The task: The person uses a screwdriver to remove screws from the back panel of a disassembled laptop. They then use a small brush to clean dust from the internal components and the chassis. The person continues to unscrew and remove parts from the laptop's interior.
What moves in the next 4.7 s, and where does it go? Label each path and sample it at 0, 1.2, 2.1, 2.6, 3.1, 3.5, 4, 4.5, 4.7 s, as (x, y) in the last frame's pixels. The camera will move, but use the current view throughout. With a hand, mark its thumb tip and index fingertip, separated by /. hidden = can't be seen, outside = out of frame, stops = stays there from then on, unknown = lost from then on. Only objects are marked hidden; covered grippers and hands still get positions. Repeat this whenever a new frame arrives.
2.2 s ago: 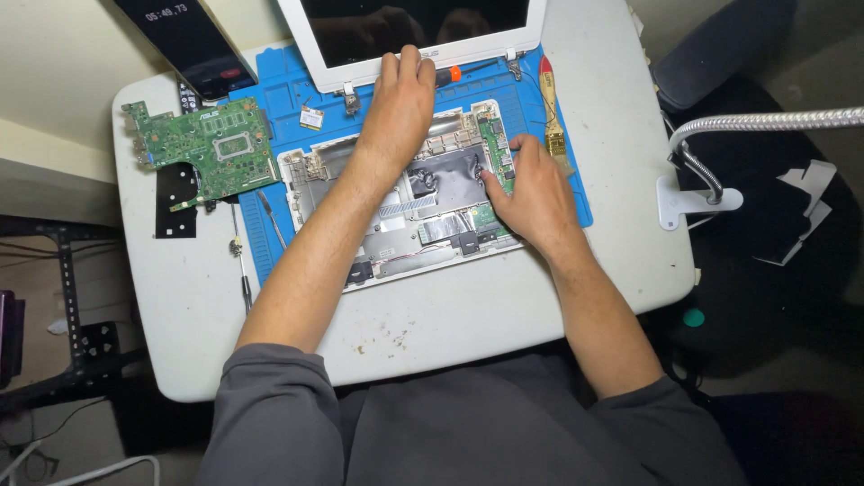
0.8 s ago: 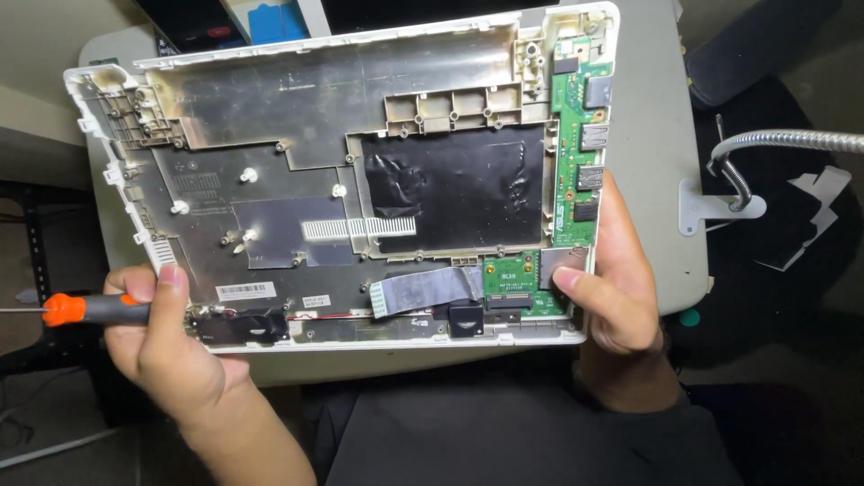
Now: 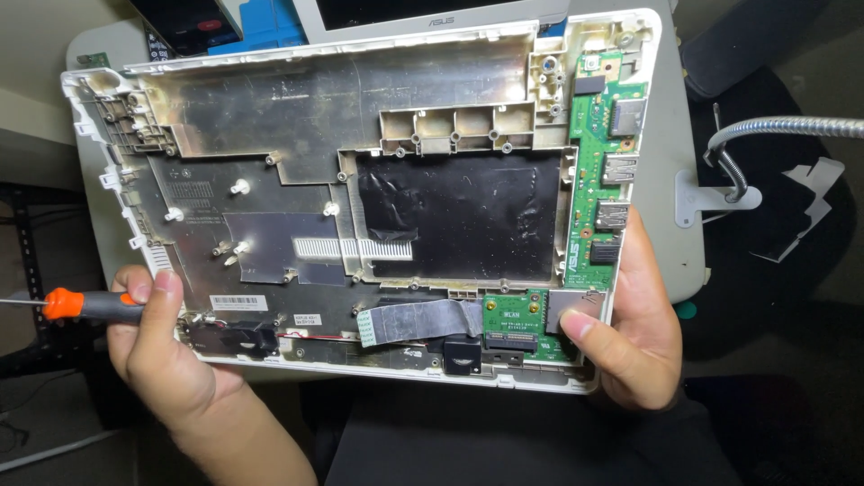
orange and black screwdriver: (63, 304) (139, 389) (137, 269) (133, 280) (315, 270) (316, 243) (402, 234) (478, 203) (478, 202)
white laptop bottom chassis: (375, 205) (397, 312) (377, 191) (382, 201) (437, 228) (411, 204) (410, 195) (407, 189) (407, 189)
left hand: (168, 280)/(150, 302) (204, 392)/(199, 361) (197, 286)/(195, 235) (221, 293)/(197, 279) (327, 278)/(306, 277) (316, 255)/(293, 256) (397, 252)/(383, 232) (475, 212)/(467, 204) (475, 209)/(466, 201)
right hand: (571, 315)/(573, 184) (562, 475)/(545, 335) (568, 288)/(566, 179) (559, 257)/(540, 184) (558, 216)/(566, 193) (529, 190)/(537, 166) (527, 183)/(535, 163) stops

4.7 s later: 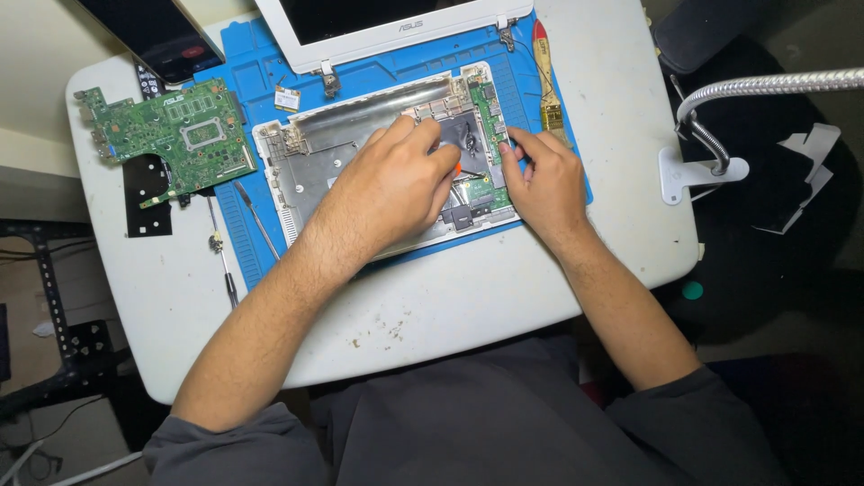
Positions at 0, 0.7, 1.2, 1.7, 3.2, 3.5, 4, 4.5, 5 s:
left hand: (452, 174)/(444, 168) (454, 172)/(447, 163) (458, 167)/(450, 156) (478, 161)/(486, 156) (612, 124)/(586, 125) (630, 93)/(630, 66) (594, 137)/(591, 119) (500, 173)/(486, 171) (522, 175)/(513, 168)
right hand: (505, 147)/(508, 131) (505, 146)/(508, 131) (505, 147)/(507, 132) (508, 149)/(508, 133) (486, 168)/(499, 119) (512, 191)/(525, 149) (479, 200)/(495, 142) (464, 214)/(485, 147) (456, 222)/(492, 171)

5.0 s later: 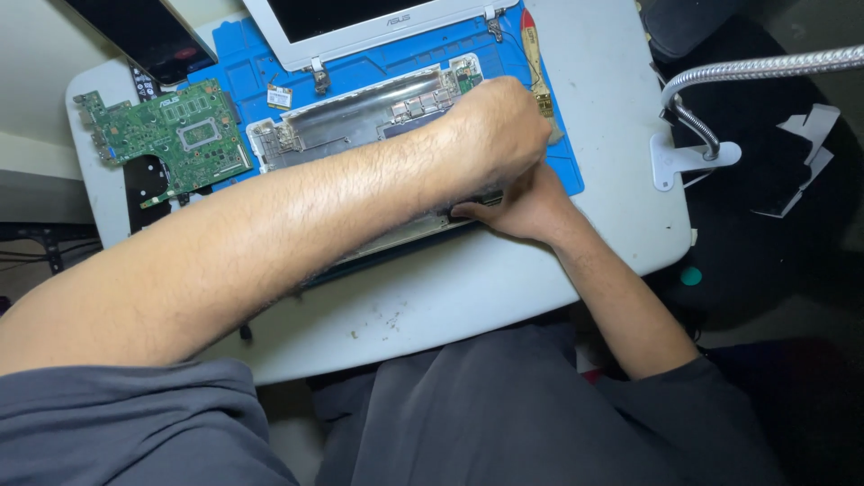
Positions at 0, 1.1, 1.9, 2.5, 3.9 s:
orange and black screwdriver: hidden hidden (457, 113) (355, 89) (397, 44)
white laptop bottom chassis: (378, 162) (383, 164) (384, 181) (382, 167) (382, 167)
left hand: (513, 163)/(504, 157) (505, 133)/(495, 143) (452, 122)/(448, 106) (362, 99)/(360, 75) (378, 111)/(373, 79)
right hand: (449, 212)/(484, 161) (454, 212)/(482, 155) (452, 214)/(467, 130) (455, 214)/(473, 164) (448, 211)/(471, 163)

